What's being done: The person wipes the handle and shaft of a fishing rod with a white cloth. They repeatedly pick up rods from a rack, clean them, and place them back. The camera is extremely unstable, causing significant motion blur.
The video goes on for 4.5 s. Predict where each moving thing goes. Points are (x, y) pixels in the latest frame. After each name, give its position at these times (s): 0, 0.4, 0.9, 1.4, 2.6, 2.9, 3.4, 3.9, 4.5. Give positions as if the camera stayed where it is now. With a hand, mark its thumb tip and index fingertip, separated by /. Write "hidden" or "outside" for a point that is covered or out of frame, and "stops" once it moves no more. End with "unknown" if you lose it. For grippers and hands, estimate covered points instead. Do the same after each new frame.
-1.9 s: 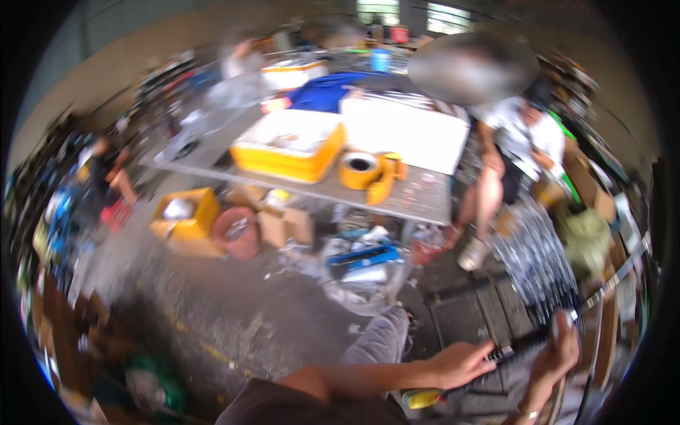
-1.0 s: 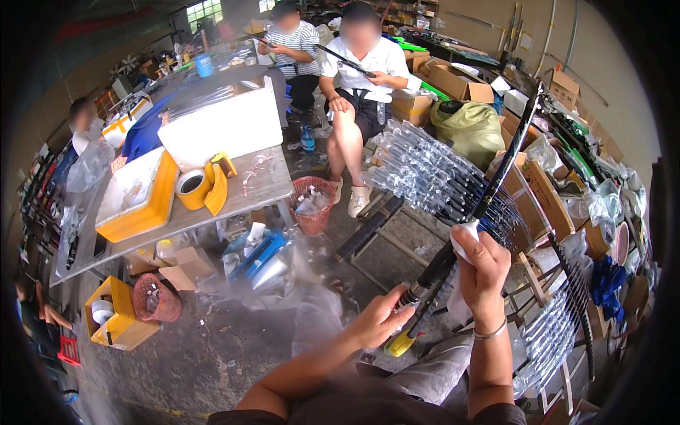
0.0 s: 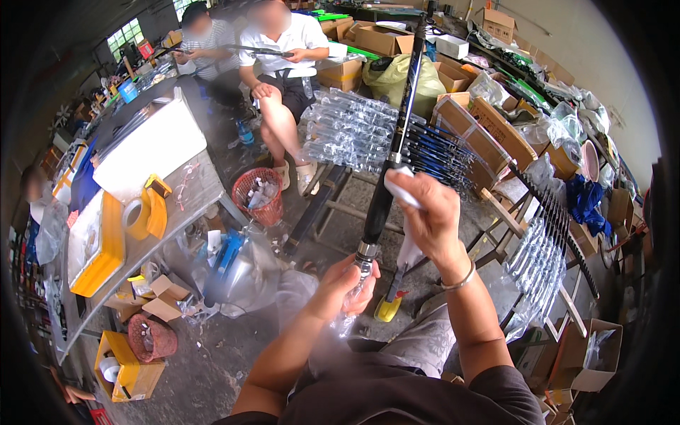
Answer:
black fishing rod with plastic-wrapped handle: (378, 212) (385, 205) (389, 224) (389, 227) (385, 211) (395, 201) (381, 212) (384, 218) (389, 204)
white cloth: (403, 197) (382, 232) (403, 215) (407, 211) (412, 183) (400, 220) (407, 190) (405, 193) (386, 229)
left hand: (354, 268)/(375, 276) (352, 270)/(377, 282) (351, 280)/(380, 295) (351, 283)/(382, 295) (378, 266)/(368, 257) (377, 268)/(363, 256) (372, 264)/(356, 251) (379, 271)/(370, 267) (365, 279)/(375, 278)
right hand: (397, 200)/(390, 177) (380, 250)/(368, 227) (390, 224)/(389, 198) (400, 224)/(396, 194) (406, 195)/(404, 170) (392, 231)/(392, 210) (398, 196)/(395, 165) (392, 201)/(393, 178) (378, 245)/(376, 222)

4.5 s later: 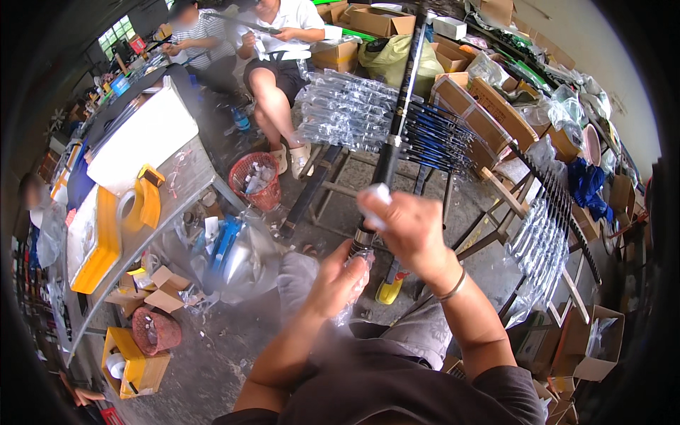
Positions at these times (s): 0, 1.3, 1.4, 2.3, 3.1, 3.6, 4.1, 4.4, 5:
black fishing rod with plastic-wrapped handle: (381, 178) (363, 193) (375, 194) (377, 188) (384, 191) (379, 189) (369, 184) (373, 178) (377, 174)
white cloth: (377, 204) (393, 173) (399, 161) (410, 195) (411, 206) (400, 196) (392, 196) (391, 222) (378, 209)
left hand: (358, 258)/(370, 257) (335, 254)/(373, 271) (339, 258)/(377, 276) (353, 249)/(368, 253) (369, 249)/(356, 238) (369, 244)/(355, 230) (366, 251)/(354, 240) (366, 251)/(360, 249) (359, 251)/(372, 252)
right hand: (370, 221)/(366, 197) (381, 181)/(376, 152) (385, 167)/(383, 134) (395, 169)/(387, 142) (406, 176)/(397, 146) (398, 184)/(393, 158) (390, 193)/(381, 166) (386, 202)/(375, 176) (384, 207)/(381, 187)

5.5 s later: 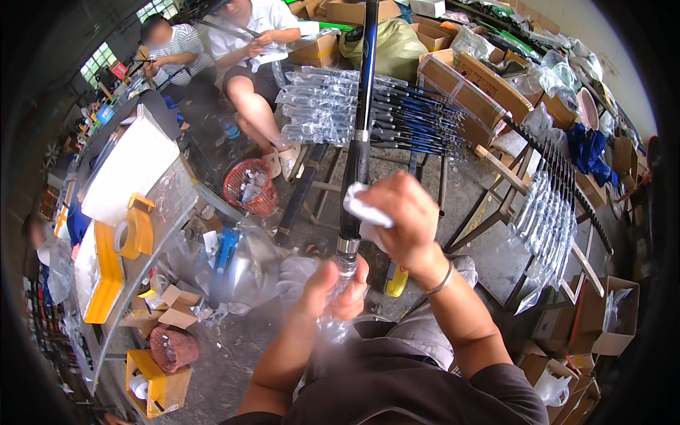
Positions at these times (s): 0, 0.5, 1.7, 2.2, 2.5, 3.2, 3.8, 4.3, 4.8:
black fishing rod with plastic-wrapped handle: (355, 183) (355, 189) (271, 217) (316, 209) (289, 226) (294, 232) (290, 235) (297, 226) (301, 222)
black fishing rod with plastic-wrapped handle: hidden hidden (357, 166) (357, 166) (357, 166) (357, 166) (362, 170) (370, 167) (378, 169)
white cloth: (365, 212) (407, 171) (335, 223) (350, 179) (325, 231) (342, 212) (339, 197) (351, 197) (360, 199)
left hand: (325, 261)/(361, 280) (334, 262)/(355, 266) (278, 269)/(282, 271) (310, 262)/(313, 266) (292, 280)/(298, 283) (294, 284)/(299, 279) (294, 281)/(293, 280) (297, 268)/(299, 267) (300, 261)/(303, 265)
right hand: (368, 200)/(367, 186) (409, 138)/(417, 125) (336, 181)/(330, 196) (355, 163)/(352, 164) (321, 232)/(322, 227) (351, 178)/(345, 187) (350, 171)/(350, 172) (360, 173)/(358, 171) (372, 177)/(370, 173)

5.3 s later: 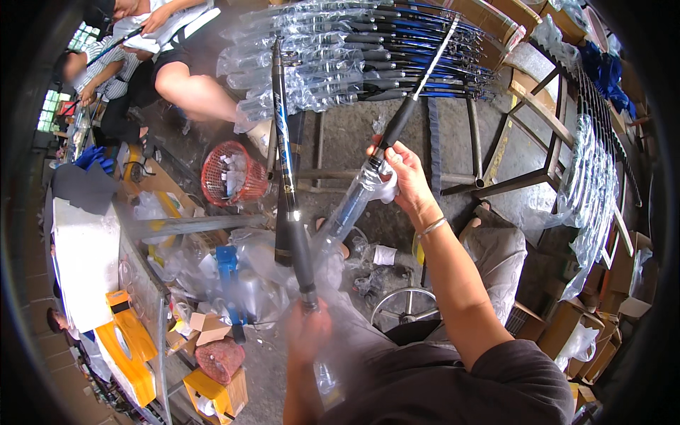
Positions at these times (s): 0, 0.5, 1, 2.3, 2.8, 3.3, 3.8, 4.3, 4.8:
black fishing rod with plastic-wrapped handle: (300, 246) (299, 252) (302, 256) (305, 258) (310, 252) (327, 259) (377, 254) (394, 262) (421, 308)
black fishing rod with plastic-wrapped handle: (391, 133) (373, 144) (370, 149) (401, 154) (401, 156) (425, 175) stops
white cloth: (382, 186) (390, 199) (389, 204) (365, 188) (368, 191) (379, 247) (476, 188) (483, 273) (441, 324)
left hand: (316, 311)/(320, 306) (320, 320)/(324, 312) (322, 323)/(325, 315) (325, 321)/(328, 317) (322, 314)/(327, 311) (343, 325)/(346, 320) (380, 335)/(377, 328) (385, 344)/(366, 336) (393, 361)/(395, 346)
right hand: (388, 150)/(375, 139) (378, 164)/(357, 157) (376, 170)/(355, 164) (386, 154)/(384, 151) (384, 157)/(381, 158) (375, 221)/(373, 213) (480, 190)/(479, 165) (507, 199)/(493, 185) (522, 232)/(483, 208)

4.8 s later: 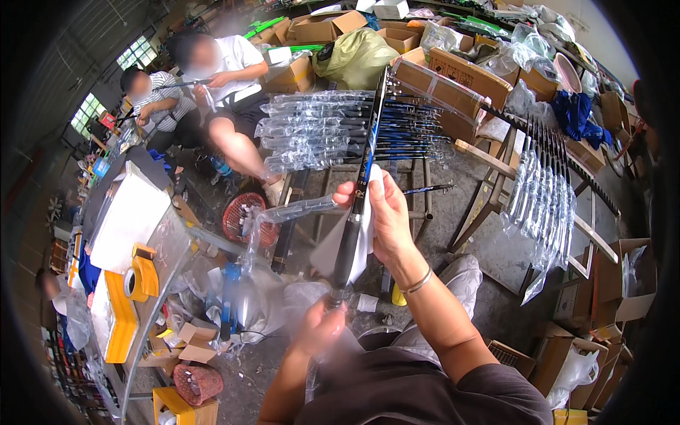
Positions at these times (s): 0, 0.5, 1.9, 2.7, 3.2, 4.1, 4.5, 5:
black fishing rod with plastic-wrapped handle: (348, 239) (348, 234) (331, 173) (334, 176) (334, 177) (364, 171) (393, 167) (586, 192)
white cloth: (356, 239) (363, 263) (405, 297) (403, 297) (398, 300) (407, 291) (418, 290) hidden
left hand: (342, 314)/(346, 307) (342, 302)/(340, 298) (352, 208)/(352, 217) (356, 217)/(354, 225) (355, 217)/(355, 227) (389, 212)/(387, 221) (412, 217)/(416, 218) (532, 257)/(511, 186)
right hand: (379, 171)/(364, 170) (364, 186)/(353, 195) (417, 262)/(408, 267) (412, 264)/(403, 267) (404, 266)/(396, 269) (391, 296)/(400, 280) (403, 293)/(414, 279) (531, 301)/(533, 297)

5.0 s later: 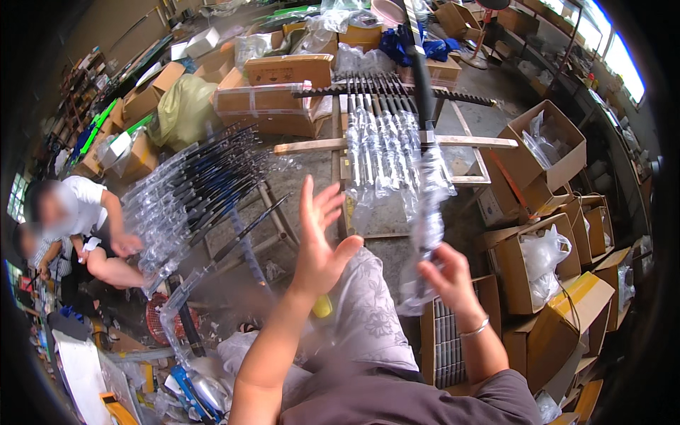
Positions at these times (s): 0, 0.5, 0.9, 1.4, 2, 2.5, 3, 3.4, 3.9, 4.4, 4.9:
black fishing rod with plastic-wrapped handle: (426, 117) (446, 121) (431, 124) (429, 124) (417, 125) hidden hidden hidden hidden hidden hidden
black fishing rod with plastic-wrapped handle: (225, 251) (225, 251) (225, 251) (225, 251) (225, 251) (225, 251) (236, 253) (221, 236) (174, 199) (152, 246) (161, 260)
white cloth: hidden hidden hidden hidden (482, 216) (346, 273) (335, 288) (321, 286) (284, 293) (225, 292) (161, 288)
left hand: (364, 244)/(307, 182) (301, 301)/(278, 275) (292, 309)/(270, 288) (298, 312)/(281, 291) (288, 315)/(272, 299) (214, 299)/(200, 287) (212, 281)/(204, 272) (198, 270)/(191, 269) (191, 273)/(197, 270) (199, 320)/(200, 312) (211, 334)/(212, 328)
right hand: (419, 264)/(420, 257) (463, 182)/(464, 186) (451, 170)/(454, 174) (451, 170)/(455, 174) (478, 188)/(483, 186) (345, 247)/(348, 239) (332, 269)/(338, 267) (318, 261)/(323, 265) (278, 262)/(288, 267) (212, 286)/(211, 279) (178, 296)/(154, 289)

